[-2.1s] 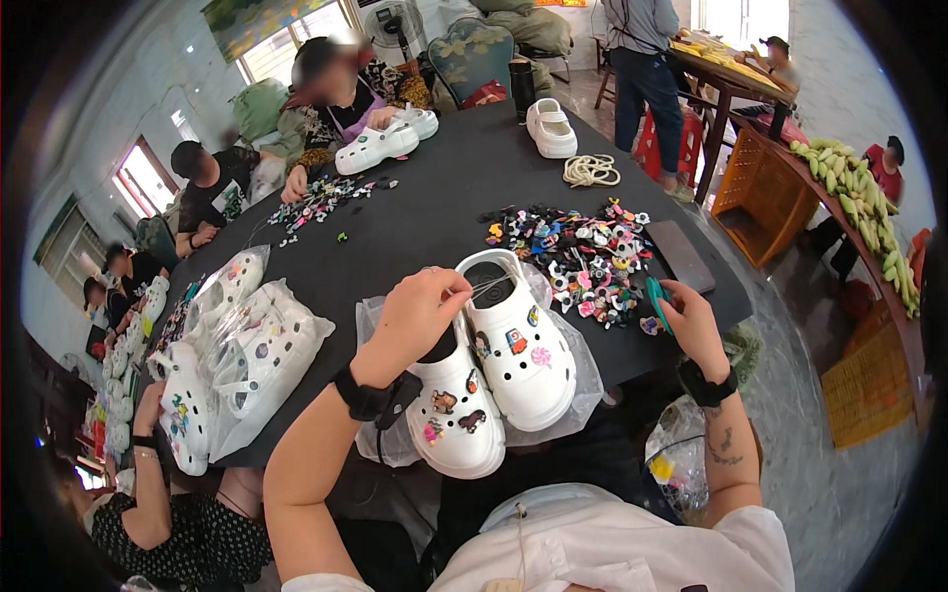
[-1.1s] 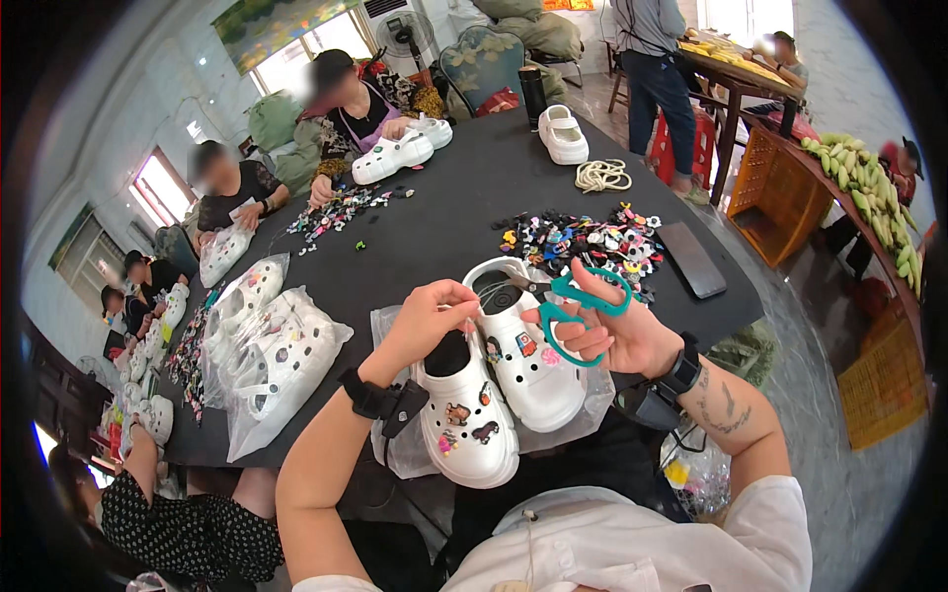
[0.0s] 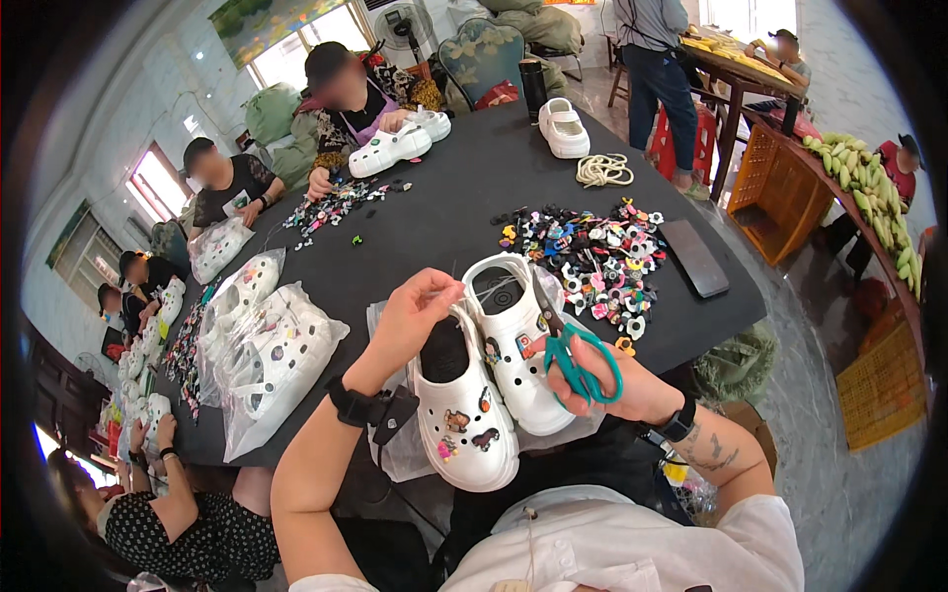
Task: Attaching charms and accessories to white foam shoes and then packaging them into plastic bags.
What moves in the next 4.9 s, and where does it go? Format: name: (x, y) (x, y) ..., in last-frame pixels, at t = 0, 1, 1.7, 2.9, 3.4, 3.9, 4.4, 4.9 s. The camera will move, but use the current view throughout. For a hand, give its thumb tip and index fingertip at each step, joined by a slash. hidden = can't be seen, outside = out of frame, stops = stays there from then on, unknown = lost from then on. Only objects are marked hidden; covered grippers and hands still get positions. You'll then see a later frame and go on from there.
white foam clog with monkey and horse charms: (461, 404) (461, 404) (461, 404) (440, 399) (439, 389) (447, 391) stops
teal-handled scissors: (566, 343) (528, 402) (583, 349) (528, 360) (530, 363) (530, 357) (621, 279) (638, 301)
thin clear plastic tie: (477, 293) (329, 281) (466, 289) (431, 270) (367, 250) (241, 305) (269, 448) (560, 450)
left hand: (456, 292)/(462, 291) (277, 261)/(277, 256) (445, 295)/(443, 296) (409, 287)/(418, 291) (356, 261)/(369, 265) (221, 318)/(229, 324) (221, 441)/(233, 440) (510, 455)/(514, 446)
right hand: (575, 328)/(531, 349) (539, 425)/(522, 378) (595, 313)/(550, 352) (518, 402)/(534, 340) (521, 399)/(535, 339) (522, 400)/(537, 342) (621, 295)/(631, 259) (619, 361)/(625, 311)

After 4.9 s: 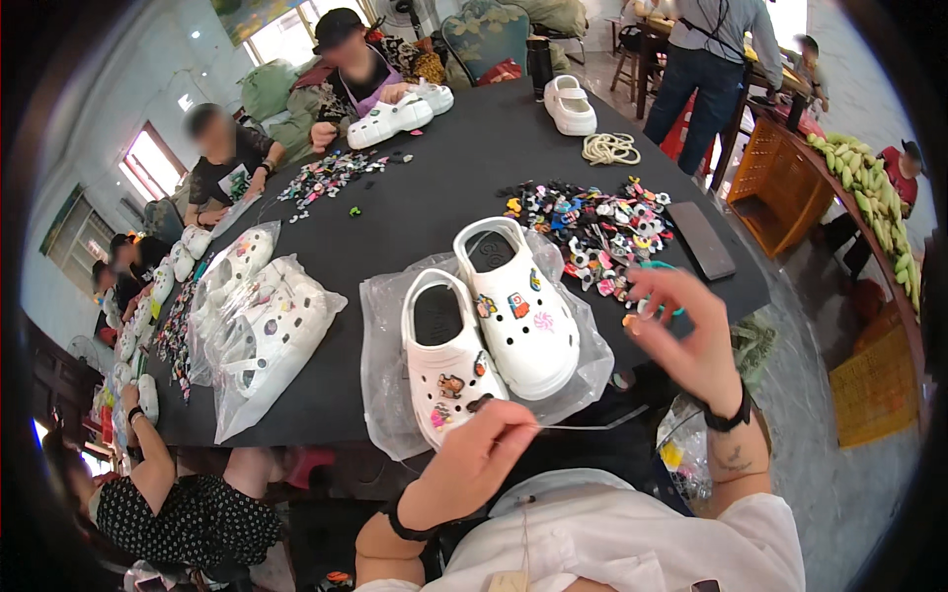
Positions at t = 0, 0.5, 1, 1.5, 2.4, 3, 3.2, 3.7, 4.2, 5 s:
white foam clog with monkey and horse charms: (450, 363) (450, 363) (449, 371) (449, 350) (429, 336) (443, 339) (451, 339) (449, 338) (444, 329) (444, 329)
left hand: (518, 433)/(522, 424) (523, 410)/(529, 402) (492, 483)/(486, 442) (497, 453)/(473, 415) (489, 425)/(440, 383) (500, 421)/(459, 382) (506, 425)/(473, 385) (477, 407)/(416, 365) (509, 413)/(479, 376) (507, 412)/(478, 376)
right hand: (631, 337)/(638, 286) (610, 432)/(587, 434) (754, 411)/(750, 410) (756, 420)/(769, 412) (534, 343)/(535, 284) (561, 406)/(558, 344) (562, 409)/(568, 350) (557, 410)/(566, 353) (629, 339)/(639, 311) (637, 314)/(621, 303)

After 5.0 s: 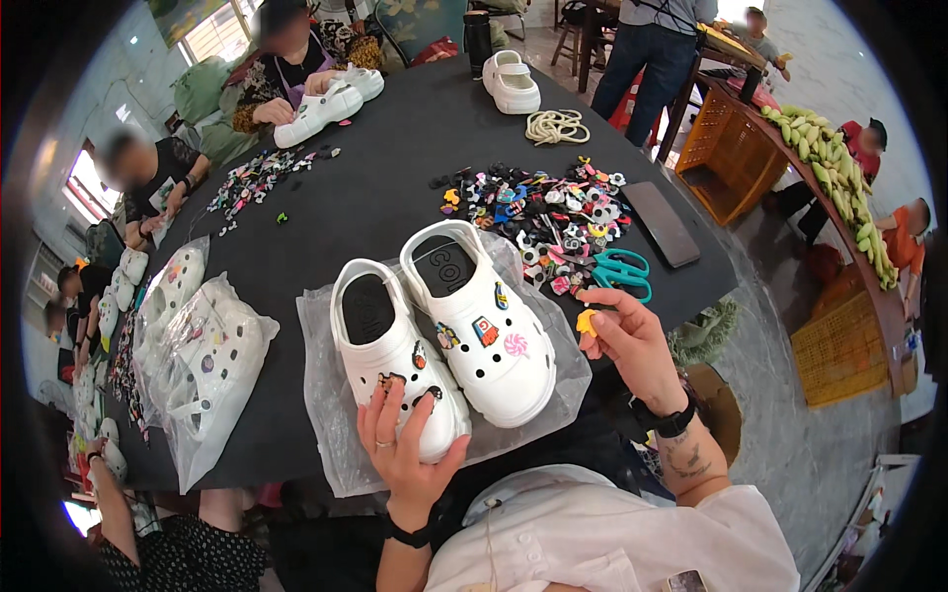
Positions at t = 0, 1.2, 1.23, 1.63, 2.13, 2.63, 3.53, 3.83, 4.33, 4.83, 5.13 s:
yellow duck charm: (587, 321) (488, 374) (487, 374) (484, 368) (484, 366) (479, 369) (477, 369) (476, 370) (475, 360) (479, 353) (507, 321)
left hand: (466, 433)/(429, 400) (473, 429)/(438, 394) (473, 428)/(438, 394) (481, 432)/(455, 395) (492, 424)/(475, 385) (493, 432)/(472, 387) (470, 419)/(467, 380) (468, 393)/(467, 336) (464, 374)/(447, 312) (475, 368)/(462, 330) (501, 347)/(465, 318)
right hand: (599, 315)/(580, 303) (496, 366)/(488, 356) (494, 365)/(487, 356) (499, 363)/(480, 295) (491, 372)/(490, 260) (489, 370)/(486, 263) (502, 362)/(512, 293) (503, 368)/(508, 312) (499, 369)/(490, 357) (488, 377)/(495, 356) (509, 350)/(515, 333)

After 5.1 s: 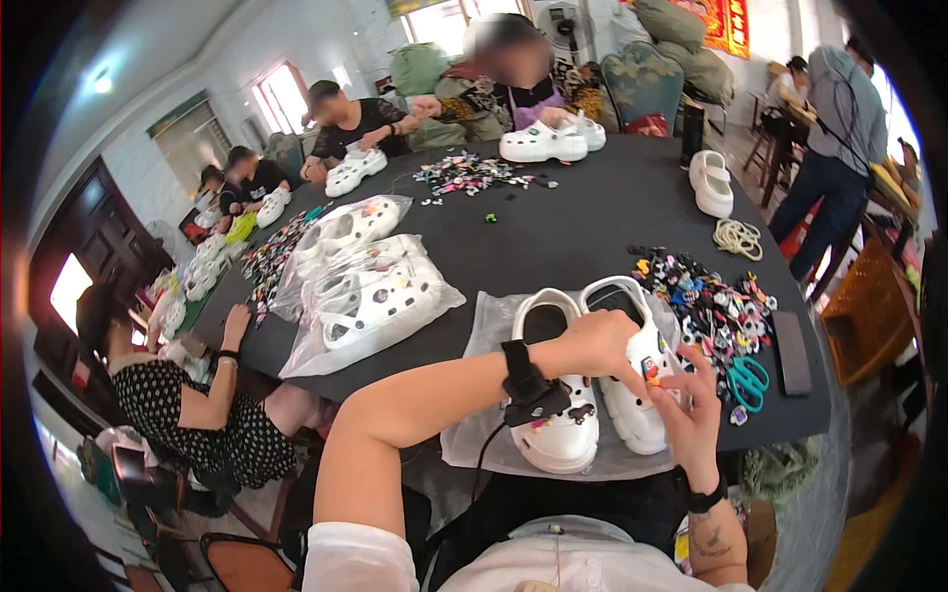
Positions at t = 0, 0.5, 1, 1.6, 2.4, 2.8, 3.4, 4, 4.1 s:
white foam clog with monkey and horse charms: (554, 392) (554, 392) (554, 392) (554, 392) (554, 392) (553, 401) (554, 377) stops
yellow duck charm: (653, 379) (682, 420) (654, 404) (648, 403) (641, 403) (616, 405) (622, 380) stops
pink charm: hidden hidden hidden hidden (701, 369) (701, 369) (700, 370) (693, 342) (690, 343)
left hand: (641, 396)/(622, 364) (622, 408)/(618, 383) (640, 400)/(627, 378) (634, 399)/(622, 377) (633, 376)/(630, 336) (540, 501)/(545, 419) (548, 465)/(527, 384) (554, 466)/(534, 388) (554, 465)/(536, 389)
right hand: (645, 402)/(655, 390) (684, 425)/(691, 417) (656, 420)/(664, 410) (647, 414)/(700, 361) (634, 464)/(675, 377) (606, 458)/(657, 389) (702, 377)/(706, 352) (698, 378)/(698, 355) (697, 380)/(694, 355)

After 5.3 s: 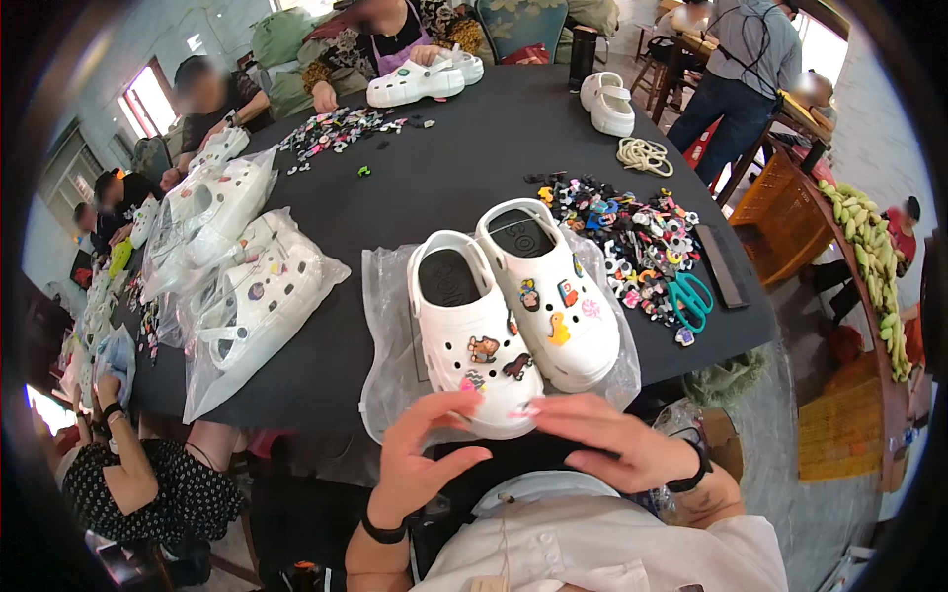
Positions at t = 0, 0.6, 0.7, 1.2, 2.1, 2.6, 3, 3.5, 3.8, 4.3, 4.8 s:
white foam clog with monkey and horse charms: (471, 333) (471, 333) (471, 333) (471, 333) (472, 338) (474, 339) (479, 343) (476, 346) (369, 372) (328, 396) (439, 299)
white foam clog with lollipop charm: (551, 293) (551, 293) (551, 293) (551, 293) (551, 293) (551, 293) (551, 293) (547, 290) (432, 278) (394, 320) (521, 341)
yellow duck charm: (558, 329) (558, 329) (558, 329) (558, 329) (558, 329) (558, 329) (558, 329) (544, 337) (409, 357) (382, 397) (483, 372)
pink charm: (524, 410) (428, 359) (438, 350) (447, 346) (455, 346) (454, 349) (446, 349) (440, 341) hidden hidden hidden
translucent plastic bag: (499, 337) (499, 337) (499, 337) (499, 337) (499, 337) (499, 337) (499, 337) (510, 345) (537, 339) (634, 265) (693, 275)
left hand: (487, 455)/(469, 400) (417, 354)/(423, 345) (427, 346)/(431, 341) (438, 349)/(427, 310) (453, 354)/(438, 324) (451, 359)/(443, 330) (472, 331)/(477, 262) (515, 313)/(508, 290) (367, 323)/(364, 290) (343, 375)/(342, 345) (482, 385)/(505, 338)
right hand: (573, 460)/(535, 420) (533, 481)/(494, 453) (532, 480)/(497, 453) (523, 476)/(491, 454) (516, 475)/(488, 462) (518, 474)/(491, 457) (535, 478)/(510, 465) (594, 433)/(574, 406) (616, 405)/(595, 378) (770, 272)/(743, 238) (752, 393)/(727, 335)

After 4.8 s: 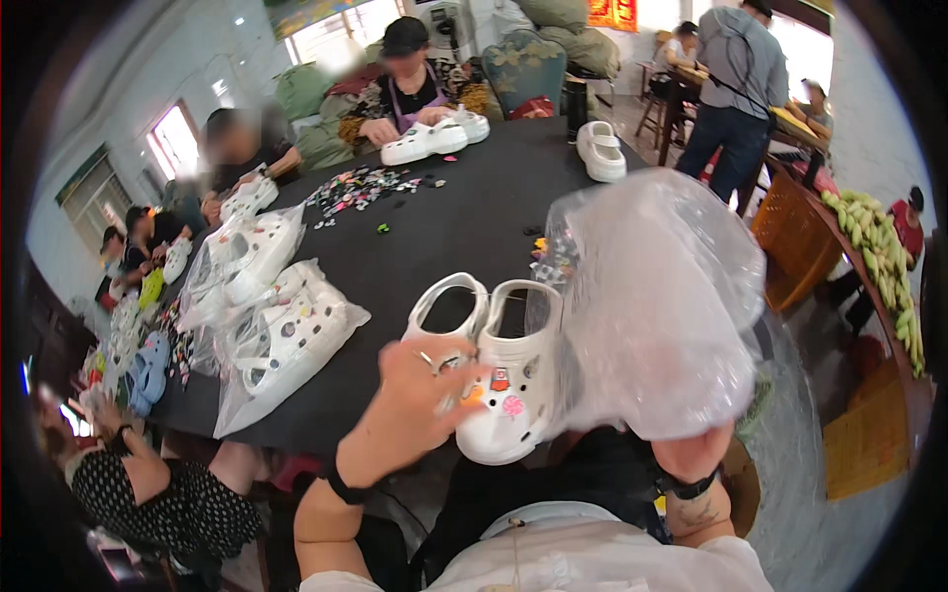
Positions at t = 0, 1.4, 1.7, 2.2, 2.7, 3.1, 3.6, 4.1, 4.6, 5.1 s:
white foam clog with monkey and horse charms: (441, 337) (433, 364) stops
translucent plastic bag: (655, 303) (405, 518) (490, 505) (504, 484) (468, 499) (422, 500) (530, 515) (541, 405) (553, 480) (529, 467)
left hand: (475, 409)/(492, 367) (473, 575)/(438, 514) (520, 579)/(515, 520) (496, 550)/(484, 480) (454, 512)/(442, 490) (415, 516)/(413, 500) (548, 548)/(563, 539) (503, 495)/(466, 419) (545, 498)/(563, 438) (506, 469)/(505, 428)
right hand: (725, 406)/(694, 354) (555, 534)/(519, 524) (542, 540)/(510, 528) (539, 496)/(513, 474) (533, 540)/(488, 519) (546, 547)/(517, 461) (542, 528)/(504, 453) (561, 430)/(581, 372) (556, 481)/(546, 440) (539, 482)/(508, 400)

